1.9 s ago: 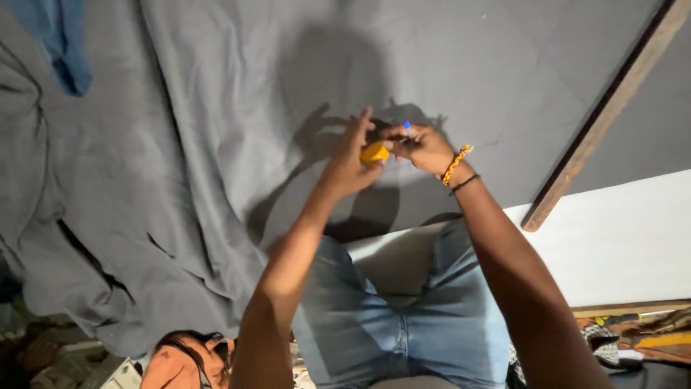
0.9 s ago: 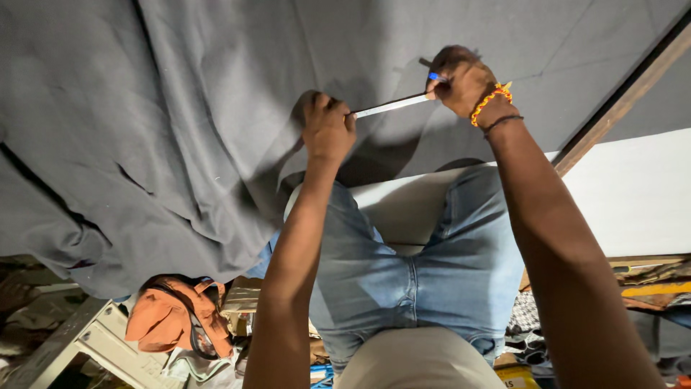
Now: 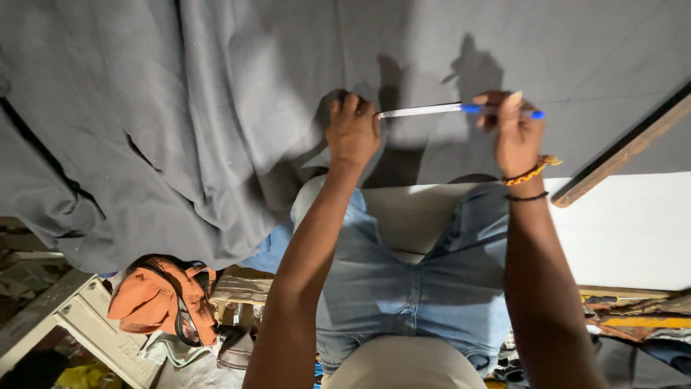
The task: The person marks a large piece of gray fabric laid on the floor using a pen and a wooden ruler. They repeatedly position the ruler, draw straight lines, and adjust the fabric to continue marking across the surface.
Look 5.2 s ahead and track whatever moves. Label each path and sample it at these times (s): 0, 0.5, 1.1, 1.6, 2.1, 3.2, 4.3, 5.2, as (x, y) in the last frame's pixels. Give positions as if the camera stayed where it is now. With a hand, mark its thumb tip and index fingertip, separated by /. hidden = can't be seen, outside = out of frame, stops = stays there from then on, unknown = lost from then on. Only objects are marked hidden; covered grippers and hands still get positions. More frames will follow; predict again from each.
yellow tape measure: (373, 117) (379, 119) (379, 118) (376, 125) hidden (323, 141) stops
blue ballpoint pen: (502, 111) (444, 143) (439, 142) (448, 155) (642, 180) (414, 180) (416, 183) outside
long wooden ruler: (635, 143) (635, 143) (635, 143) (635, 143) outside outside (416, 1) outside
left hand: (377, 117)/(370, 110) (385, 116)/(376, 115) (383, 116)/(375, 115) (380, 123)/(373, 119) (357, 129)/(335, 110) (430, 32)/outside (439, 38)/outside (398, 65)/outside
right hand: (514, 93)/(480, 99) (433, 136)/(434, 126) (428, 136)/(430, 127) (447, 145)/(446, 136) (620, 153)/(642, 168) (384, 173)/(411, 167) (387, 175)/(411, 168) outside

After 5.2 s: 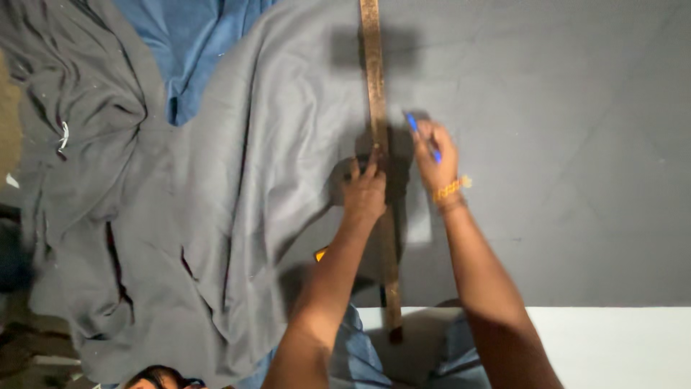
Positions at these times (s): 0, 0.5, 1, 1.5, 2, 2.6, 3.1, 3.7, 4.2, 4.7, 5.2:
yellow tape measure: (322, 256) (322, 256) (322, 256) (322, 256) (322, 256) (322, 256) (333, 254) (358, 264) (389, 280) (393, 272) (398, 284)
blue ballpoint pen: (424, 137) (394, 64) (408, 257) (402, 85) (411, 215) (406, 245) (536, 248) (639, 357) (632, 290) (414, 253) (421, 261)
long wooden ruler: (381, 157) (380, 147) (381, 170) (380, 154) (380, 168) (380, 171) (559, 172) outside (680, 315) stops
left hand: (382, 203)/(382, 161) (381, 177)/(384, 153) (377, 185)/(382, 156) (376, 194)/(383, 162) (377, 187)/(383, 156) (368, 224)/(349, 195) (342, 259)/(330, 232) (364, 256)/(364, 255) (400, 280)/(395, 267) (404, 277)/(381, 244) (415, 293)/(395, 255)
right hand: (415, 131)/(417, 124) (379, 56)/(380, 46) (403, 256)/(401, 245) (393, 77)/(394, 75) (400, 209)/(399, 204) (375, 253)/(396, 237) (523, 241)/(523, 241) (613, 331)/(631, 343) (626, 277)/(620, 277) (402, 261)/(401, 253) (409, 282)/(404, 272)

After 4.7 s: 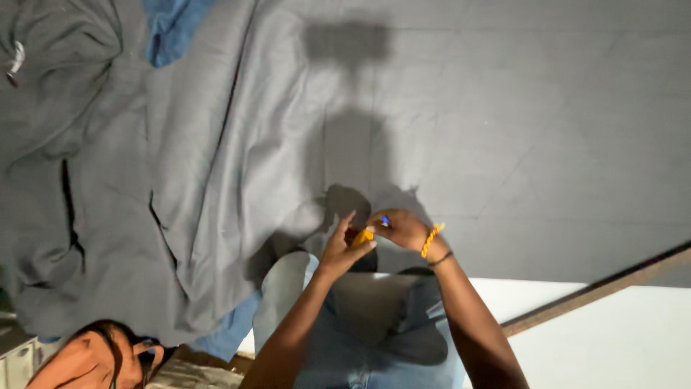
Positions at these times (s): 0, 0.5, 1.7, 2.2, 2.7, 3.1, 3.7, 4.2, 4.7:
blue ballpoint pen: (384, 221) (389, 231) (378, 164) (378, 164) (377, 164) (376, 164) (418, 137) (392, 159) (393, 157)
left hand: (373, 244)/(353, 214) (381, 260)/(366, 225) (366, 232)/(360, 233) (369, 235)/(364, 238) (369, 235)/(363, 239) (369, 238)/(365, 244) (371, 237)/(365, 240) (374, 236)/(370, 240) (376, 235)/(373, 242)
right hand: (373, 228)/(373, 222) (377, 249)/(373, 241) (369, 165)/(368, 159) (371, 166)/(369, 159) (369, 166)/(369, 161) (369, 167)/(370, 161) (429, 122)/(410, 131) (387, 160)/(382, 154) (389, 158)/(383, 153)

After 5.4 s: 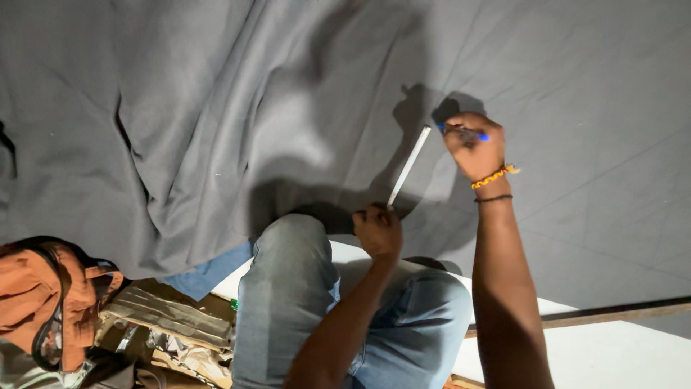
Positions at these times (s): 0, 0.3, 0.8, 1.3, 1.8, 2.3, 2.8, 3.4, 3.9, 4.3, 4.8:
yellow tape measure: (387, 212) (356, 174) (424, 26) (410, 88) (419, 94) (426, 94) (427, 81) (437, 75) (440, 75) (444, 73) (417, 57)
blue ballpoint pen: (462, 132) (539, 160) (537, 122) (520, 130) (507, 135) (497, 141) (511, 133) (533, 117) (476, 81) (477, 78) (472, 76)
left hand: (390, 208)/(382, 211) (367, 171)/(359, 175) (423, 29)/(412, 27) (410, 83)/(398, 87) (416, 91)/(405, 96) (416, 85)/(410, 93) (423, 79)/(415, 88) (433, 73)/(423, 77) (439, 70)/(426, 79) (444, 68)/(428, 79) (419, 53)/(407, 68)
right hand: (456, 128)/(452, 120) (530, 144)/(531, 132) (522, 112)/(541, 97) (500, 128)/(517, 109) (488, 132)/(506, 114) (471, 137)/(499, 115) (492, 129)/(510, 110) (524, 109)/(533, 96) (468, 71)/(471, 65) (469, 68)/(471, 63) (466, 65)/(470, 57)

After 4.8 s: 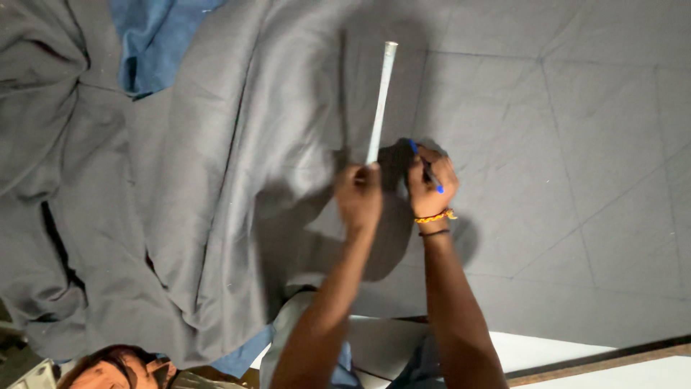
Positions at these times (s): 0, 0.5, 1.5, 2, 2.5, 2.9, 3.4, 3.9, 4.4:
yellow tape measure: (367, 175) (319, 139) (320, 137) (321, 137) (308, 151) (294, 179) (288, 185) stops
blue ballpoint pen: (426, 166) (408, 175) (413, 181) (507, 277) (549, 379) outside (498, 299) (441, 266) (527, 302)
long wooden ruler: (610, 364) (610, 364) (610, 364) (610, 364) (630, 352) (667, 366) (615, 259) (508, 153) (462, 181)
left hand: (375, 159)/(368, 170) (324, 134)/(316, 130) (323, 136)/(313, 144) (325, 132)/(315, 131) (328, 144)/(298, 124) (311, 172)/(289, 154) (409, 333)/(417, 293) (374, 280)/(376, 251) (374, 284)/(376, 255)
right hand: (419, 158)/(421, 152) (407, 163)/(410, 158) (409, 167)/(409, 169) (498, 265)/(506, 257) (540, 352)/(551, 367) (568, 367)/(579, 380) (482, 277)/(509, 286) (422, 253)/(446, 250) (511, 292)/(535, 287)

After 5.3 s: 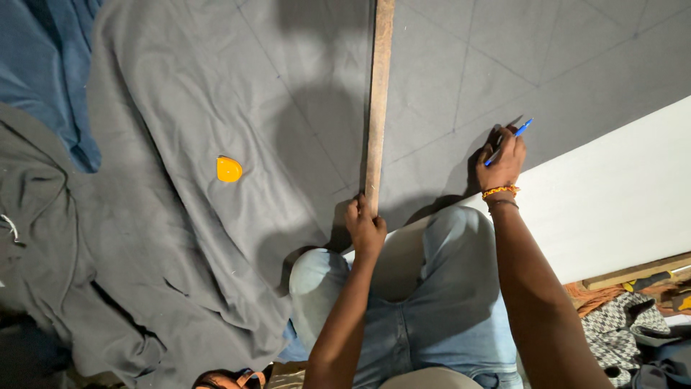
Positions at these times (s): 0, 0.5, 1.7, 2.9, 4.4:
blue ballpoint pen: (507, 144) (507, 141) (505, 140) (508, 142) (412, 9)
long wooden ruler: (379, 92) (378, 83) (380, 27) (377, 75) (383, 52)
left hand: (380, 217)/(362, 191) (380, 216)/(360, 190) (378, 211)/(357, 189) (381, 214)/(355, 190) (378, 102)/(381, 84)
right hand: (488, 144)/(503, 123) (487, 144)/(500, 122) (486, 142)/(499, 120) (488, 144)/(504, 124) (407, 6)/outside

